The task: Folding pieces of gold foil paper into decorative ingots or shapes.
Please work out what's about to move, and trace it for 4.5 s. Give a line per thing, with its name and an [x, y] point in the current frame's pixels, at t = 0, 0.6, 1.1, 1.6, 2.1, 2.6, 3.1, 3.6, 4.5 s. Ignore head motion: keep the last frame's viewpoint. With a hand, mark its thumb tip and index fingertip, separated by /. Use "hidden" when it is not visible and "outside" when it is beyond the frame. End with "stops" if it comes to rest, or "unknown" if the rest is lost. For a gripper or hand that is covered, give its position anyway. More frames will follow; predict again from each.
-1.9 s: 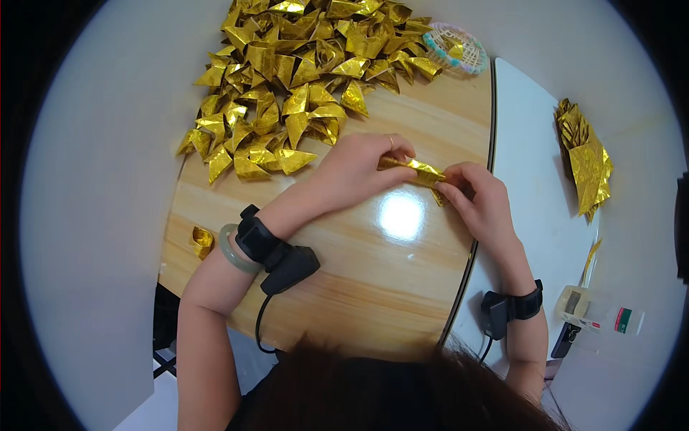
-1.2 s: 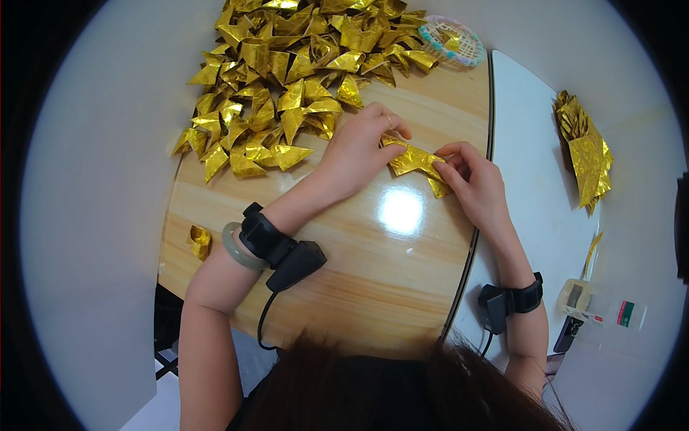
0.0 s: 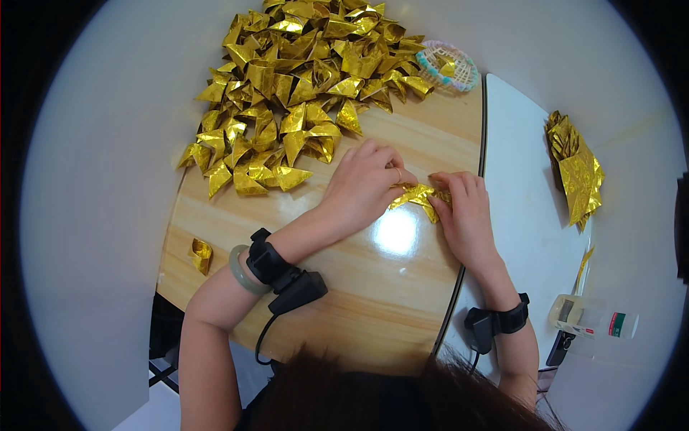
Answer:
gold foil paper ingot: [418, 196] [421, 191] [417, 206] [431, 208] [422, 205] [417, 200] [415, 202] [423, 200] [412, 198]
left hand: [399, 190]/[406, 179] [409, 194]/[407, 181] [407, 186]/[409, 177] [412, 220]/[433, 222] [412, 220]/[417, 193] [400, 204]/[407, 190] [406, 202]/[418, 183] [414, 199]/[423, 186] [406, 210]/[405, 192]
right hand: [434, 199]/[438, 175] [432, 200]/[437, 193] [429, 195]/[429, 197] [448, 205]/[457, 197] [434, 207]/[446, 184] [435, 210]/[435, 199] [425, 206]/[435, 184] [427, 200]/[445, 168] [436, 202]/[447, 174]

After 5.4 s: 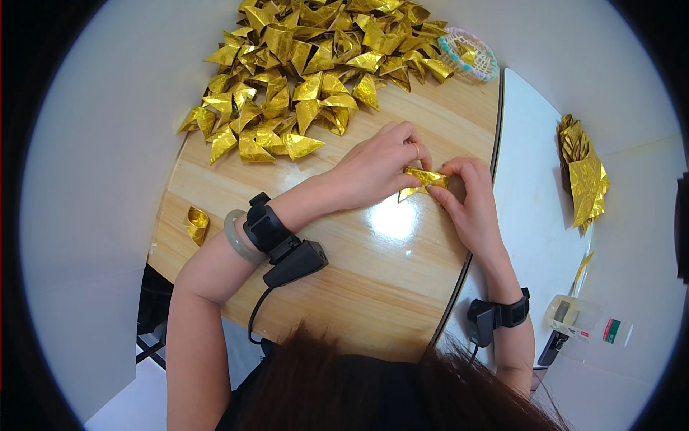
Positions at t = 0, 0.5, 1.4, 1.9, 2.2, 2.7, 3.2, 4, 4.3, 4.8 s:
gold foil paper ingot: [424, 180] [432, 181] [447, 174] [453, 185] [444, 172] [456, 159] [445, 162] [434, 170] [439, 169] [407, 60]
left hand: [419, 177]/[424, 160] [427, 181]/[427, 164] [432, 166]/[430, 163] [438, 170]/[448, 158] [443, 169]/[446, 146] [428, 163]/[442, 138] [434, 172]/[447, 153] [425, 185]/[430, 161] [423, 178]/[431, 155] [418, 173]/[425, 164]
right hand: [443, 180]/[451, 161] [443, 179]/[438, 183] [477, 160]/[453, 151] [468, 168]/[440, 166] [467, 168]/[447, 166] [470, 164]/[447, 160] [453, 181]/[457, 150] [452, 173]/[457, 159] [442, 175]/[445, 163] [552, 166]/[581, 162]

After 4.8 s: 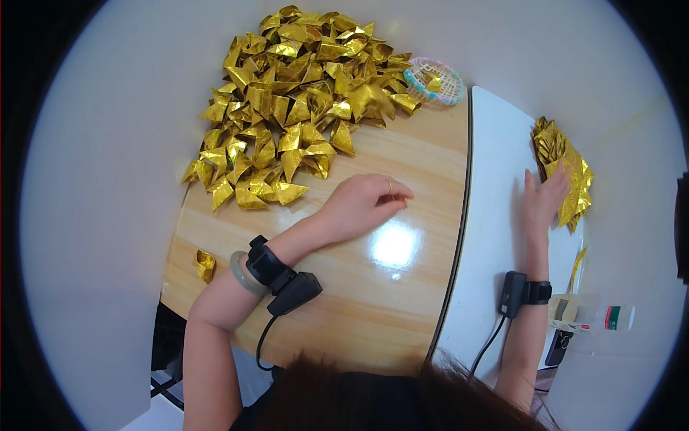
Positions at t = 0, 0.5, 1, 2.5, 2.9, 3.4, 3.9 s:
gold foil paper ingot: [371, 100] [371, 100] hidden [434, 80] stops
gold foil sheet with tan backing: hidden [569, 174] [426, 174] [430, 247] [412, 189] [409, 183] [408, 190]
left hand: [395, 203]/[400, 193] [392, 210]/[401, 203] [382, 155]/[373, 130] [387, 276]/[416, 256] [393, 241]/[414, 202] [370, 182]/[372, 152] [387, 201]/[378, 188]
right hand: [528, 170]/[556, 160] [537, 180]/[552, 175] [457, 182]/[452, 162] [423, 104]/[431, 69] [434, 219]/[436, 160] [441, 193]/[450, 158] [435, 224]/[430, 191]

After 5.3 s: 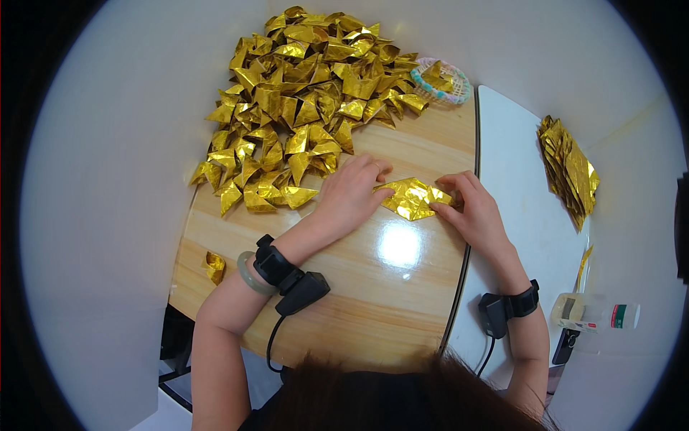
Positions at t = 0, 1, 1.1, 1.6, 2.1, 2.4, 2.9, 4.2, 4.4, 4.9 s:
gold foil sheet with tan backing: [412, 198] [419, 199] [419, 198] [423, 210] [420, 213] [423, 208] [416, 205] [422, 205] stops
left hand: [388, 191]/[387, 175] [396, 217]/[403, 191] [397, 219]/[403, 193] [400, 227]/[402, 209] [396, 235]/[412, 211] [394, 233]/[411, 209] [387, 229]/[402, 207] [395, 229]/[407, 207] stops
right hand: [437, 206]/[443, 187] [432, 226]/[443, 193] [432, 226]/[443, 193] [437, 231]/[446, 204] [437, 227]/[441, 201] [507, 167]/[512, 149] [547, 171]/[555, 171] [562, 184]/[561, 181] [573, 191]/[571, 185] [567, 185]/[561, 175]

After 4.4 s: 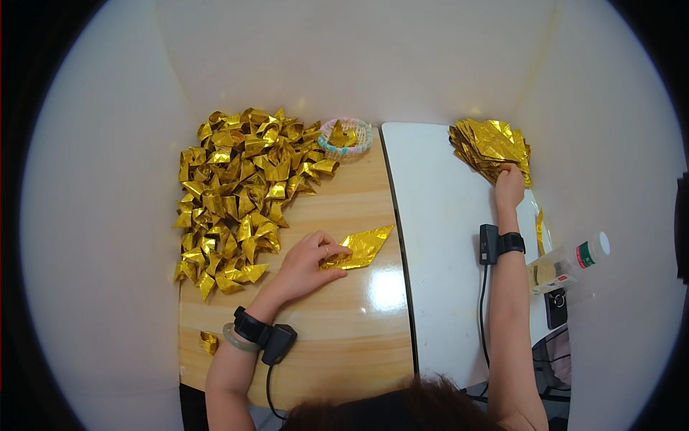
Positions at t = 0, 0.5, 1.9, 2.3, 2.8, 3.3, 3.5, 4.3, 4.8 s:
gold foil sheet with tan backing: [360, 248] [360, 248] [348, 240] [347, 235] [347, 239] [361, 232] [356, 236] stops
stack of gold foil sheets: [492, 150] [495, 151] [481, 160] stops
left hand: [345, 275]/[349, 254] [345, 275]/[349, 254] [341, 256]/[335, 245] [334, 237]/[332, 226] [329, 240]/[333, 229] [337, 249]/[352, 234] [341, 253]/[351, 232] [335, 239]/[341, 233] [342, 244]/[343, 234]
right hand: [508, 172]/[505, 168] [500, 170]/[491, 165] [363, 249]/[364, 233] [366, 230]/[365, 215] [364, 238]/[362, 223] [377, 220]/[377, 205] [367, 233]/[364, 214] [366, 241]/[358, 233] [362, 240]/[367, 226]

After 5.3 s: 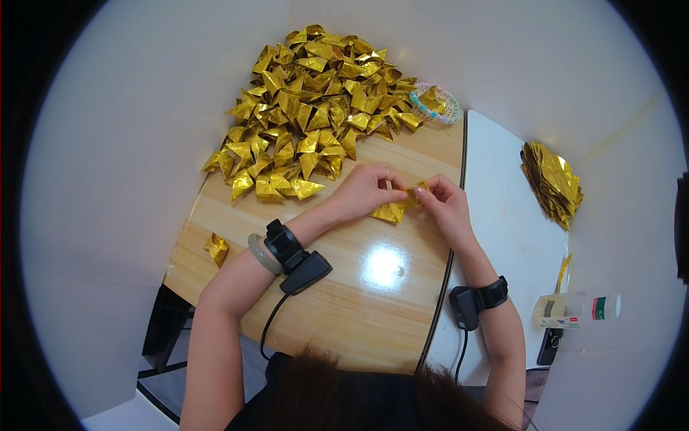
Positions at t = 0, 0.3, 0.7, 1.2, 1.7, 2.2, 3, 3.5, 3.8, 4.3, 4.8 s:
gold foil sheet with tan backing: [399, 203] [407, 179] [406, 213] [411, 210] [401, 210] [401, 212] [406, 214] [414, 204] [421, 204] [412, 192] [416, 176]
left hand: [403, 199]/[403, 192] [402, 184]/[398, 179] [389, 207]/[393, 203] [399, 225]/[395, 206] [393, 217]/[392, 203] [395, 213]/[393, 201] [402, 208]/[400, 200] [406, 198]/[409, 192] [406, 196]/[415, 191] [408, 183]/[408, 177] [411, 197]/[413, 167]
right hand: [413, 192]/[416, 188] [410, 196]/[414, 193] [432, 204]/[423, 196] [429, 192]/[435, 181] [416, 215]/[416, 203] [416, 217]/[416, 205] [417, 197]/[414, 196] [425, 197]/[411, 189] [427, 194]/[411, 189] [431, 187]/[418, 189] [431, 182]/[417, 182]

